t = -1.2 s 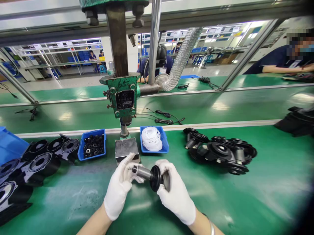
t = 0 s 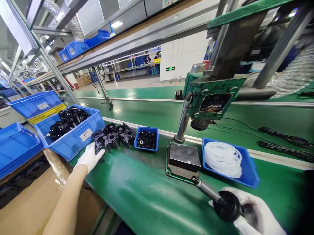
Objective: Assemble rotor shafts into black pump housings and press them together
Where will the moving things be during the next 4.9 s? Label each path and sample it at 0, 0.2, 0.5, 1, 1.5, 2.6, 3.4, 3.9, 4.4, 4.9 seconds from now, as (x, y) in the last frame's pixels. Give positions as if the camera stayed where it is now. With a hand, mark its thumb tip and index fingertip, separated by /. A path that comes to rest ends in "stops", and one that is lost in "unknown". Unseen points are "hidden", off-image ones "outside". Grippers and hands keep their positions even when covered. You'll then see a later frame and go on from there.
rotor shaft with black impeller: (220, 200) (216, 198) (219, 198) (224, 198) (229, 202) (252, 216) outside (215, 226) (211, 218) (211, 216)
black pump housing: (100, 151) (106, 166) (138, 193) (175, 219) (169, 191) (175, 210) outside (201, 221) (202, 219) (205, 219)
small black bushing cap: (195, 180) (193, 179) (195, 179) (201, 179) (203, 182) (223, 192) hidden hidden hidden hidden
left hand: (102, 150)/(94, 145) (104, 162)/(104, 154) (122, 197)/(128, 163) (169, 230)/(175, 199) (159, 201)/(174, 183) (175, 194)/(173, 190) (183, 208)/(190, 205) (189, 182)/(207, 196) outside/(193, 178) outside/(193, 176)
right hand: (227, 209)/(234, 201) (224, 206)/(228, 196) (226, 201)/(229, 194) (239, 208)/(241, 200) (242, 210)/(246, 204) outside/(273, 220) outside outside/(211, 206) (204, 229)/(199, 197) outside/(211, 194)

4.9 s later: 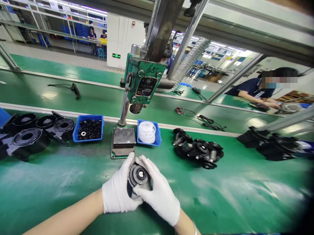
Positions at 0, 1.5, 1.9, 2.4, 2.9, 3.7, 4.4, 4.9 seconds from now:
rotor shaft with black impeller: (140, 174) (140, 174) (137, 175) (137, 180) (140, 174) (148, 176) (174, 165) (161, 166)
black pump housing: (137, 181) (135, 177) (131, 177) (130, 180) (127, 179) (133, 174) (150, 165) (136, 175)
left hand: (141, 197)/(131, 151) (136, 195)/(130, 150) (137, 193)/(133, 150) (137, 197)/(133, 154) (135, 186)/(136, 159) (134, 184)/(135, 156) (140, 188)/(128, 149) (121, 158)/(128, 154)
right hand: (138, 192)/(141, 159) (136, 181)/(135, 162) (133, 183)/(136, 169) (137, 186)/(138, 174) (141, 187)/(138, 165) (152, 189)/(147, 170) (178, 168)/(178, 157) (163, 167)/(162, 158)

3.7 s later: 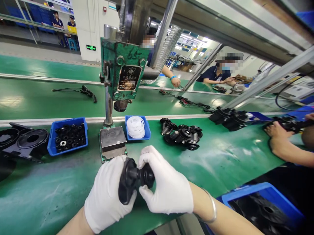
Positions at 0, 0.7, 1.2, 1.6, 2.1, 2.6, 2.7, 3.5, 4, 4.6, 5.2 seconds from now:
rotor shaft with black impeller: (144, 176) (167, 157) (154, 158) (154, 157) (154, 157) (152, 156) (152, 157) (147, 159) (159, 176) (162, 200) (161, 205)
black pump housing: (128, 182) (151, 162) (135, 177) (129, 178) (121, 195) stops
small black bushing cap: hidden hidden hidden hidden hidden hidden hidden (82, 176) (113, 190) (134, 205) (140, 212)
left hand: (131, 186)/(127, 158) (137, 191)/(119, 151) (112, 162)/(119, 155) (111, 161)/(119, 153) (92, 188)/(94, 165) unknown
right hand: (150, 188)/(142, 170) (171, 158)/(169, 148) (156, 159)/(154, 151) (156, 157)/(153, 150) (155, 156)/(153, 150) (153, 154)/(151, 149) (153, 154)/(150, 148) (145, 160)/(144, 148) (158, 168)/(153, 156) (161, 194)/(160, 170) (163, 193)/(155, 169)

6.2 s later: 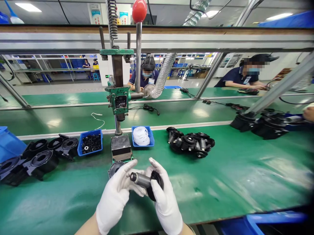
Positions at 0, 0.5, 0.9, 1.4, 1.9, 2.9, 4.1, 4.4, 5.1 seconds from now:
rotor shaft with black impeller: (150, 183) (140, 176) (141, 177) (141, 181) (142, 182) (151, 183) (130, 183) (128, 173) (130, 172)
black pump housing: (116, 170) (116, 170) (116, 170) (116, 170) (116, 170) (125, 193) (128, 181) (129, 179) (126, 176)
small black bushing cap: (133, 177) (124, 173) (125, 174) (125, 177) (127, 178) (138, 178) hidden hidden hidden
left hand: (139, 183)/(137, 163) (138, 176)/(133, 168) (138, 178)/(135, 170) (137, 183)/(136, 173) (133, 182)/(135, 168) (124, 205)/(129, 178) unknown
right hand: (153, 176)/(151, 161) (160, 175)/(151, 163) (162, 179)/(155, 163) (152, 184)/(149, 171) (143, 185)/(152, 177) (153, 185)/(157, 179) (134, 194)/(129, 174) (134, 184)/(131, 167) (128, 180)/(126, 159)

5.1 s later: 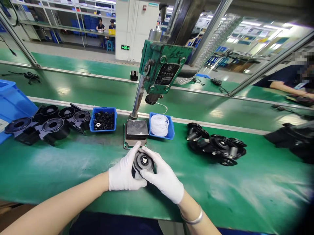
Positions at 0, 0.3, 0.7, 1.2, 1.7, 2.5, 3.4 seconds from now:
white sealing ring: hidden hidden hidden hidden hidden (158, 136) (143, 161)
left hand: (143, 180)/(139, 140) (144, 181)/(139, 138) (145, 180)/(137, 138) (143, 177)/(137, 140) (141, 183)/(136, 143) (139, 172)/(135, 142) (135, 162)/(135, 164)
right hand: (142, 169)/(142, 147) (141, 169)/(142, 145) (146, 172)/(147, 148) (176, 163)/(163, 159) (160, 124)/(162, 120) (167, 140)/(168, 139) (145, 184)/(151, 165)

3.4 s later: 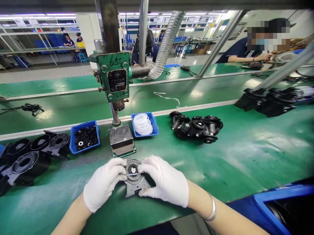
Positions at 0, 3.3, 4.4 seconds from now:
black round pump cover with spout: hidden (209, 204) (138, 165)
left hand: (123, 174)/(124, 176) (135, 183)/(121, 153) (139, 197)/(134, 159)
right hand: (140, 194)/(139, 172) (208, 181)/(205, 185) (134, 164)/(132, 155)

